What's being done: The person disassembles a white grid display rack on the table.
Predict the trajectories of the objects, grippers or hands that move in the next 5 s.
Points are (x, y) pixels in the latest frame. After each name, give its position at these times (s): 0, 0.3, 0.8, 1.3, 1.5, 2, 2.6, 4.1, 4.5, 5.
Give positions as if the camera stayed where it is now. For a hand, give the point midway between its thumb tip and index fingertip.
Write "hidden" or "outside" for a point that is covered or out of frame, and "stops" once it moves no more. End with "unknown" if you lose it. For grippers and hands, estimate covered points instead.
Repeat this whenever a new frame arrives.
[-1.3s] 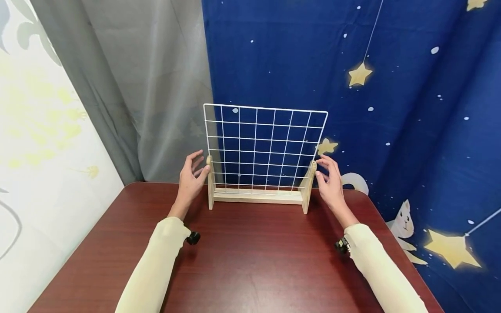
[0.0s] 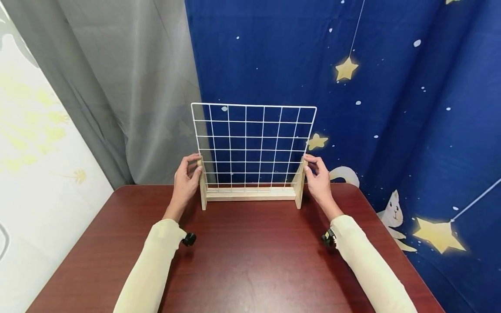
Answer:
left hand: (195, 162) (195, 163) (192, 167) (189, 170) (188, 172) stops
right hand: (302, 163) (301, 162) (300, 164) (299, 166) (298, 166) (297, 165) (286, 165) (231, 158) (232, 154) (233, 152)

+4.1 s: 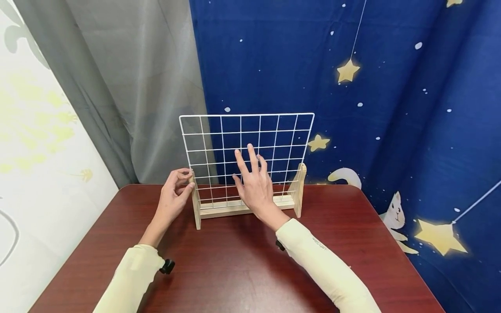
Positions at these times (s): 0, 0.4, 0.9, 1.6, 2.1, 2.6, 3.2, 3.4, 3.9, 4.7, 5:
white wire grid panel: (249, 162) (248, 162) (248, 162) (248, 162) (248, 153) (248, 147) (246, 141) (245, 141) (246, 131) (247, 121) (248, 115)
right hand: (231, 165) (231, 161) (233, 159) (235, 156) (234, 148) (234, 139) (231, 134) (231, 133) (231, 123) (231, 113) (232, 106)

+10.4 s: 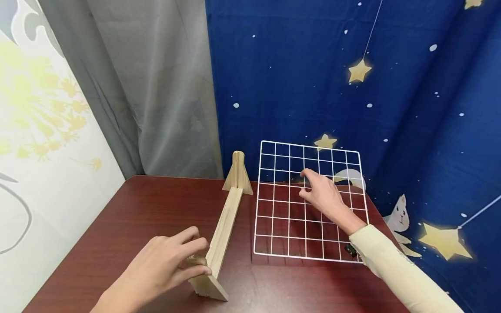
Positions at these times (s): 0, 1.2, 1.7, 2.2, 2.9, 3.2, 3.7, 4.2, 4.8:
white wire grid panel: (309, 199) (302, 217) (300, 220) (297, 221) (294, 223) stops
wooden rack stand: (225, 226) (227, 222) (227, 220) (225, 217) (223, 215) stops
left hand: (200, 267) (212, 264) (211, 261) (211, 257) (210, 250) stops
right hand: (298, 183) (286, 200) (283, 201) (280, 205) (277, 207) stops

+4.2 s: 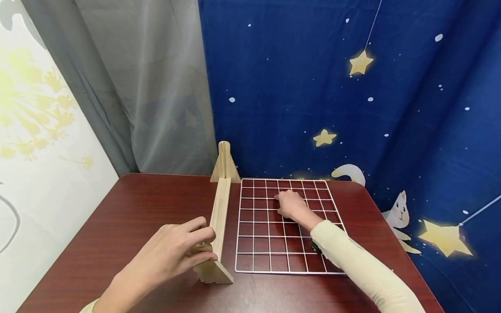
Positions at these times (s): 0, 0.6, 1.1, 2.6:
left hand: (205, 255) (204, 254) (205, 254) (202, 222)
right hand: (273, 203) (273, 205) (274, 204) (287, 210)

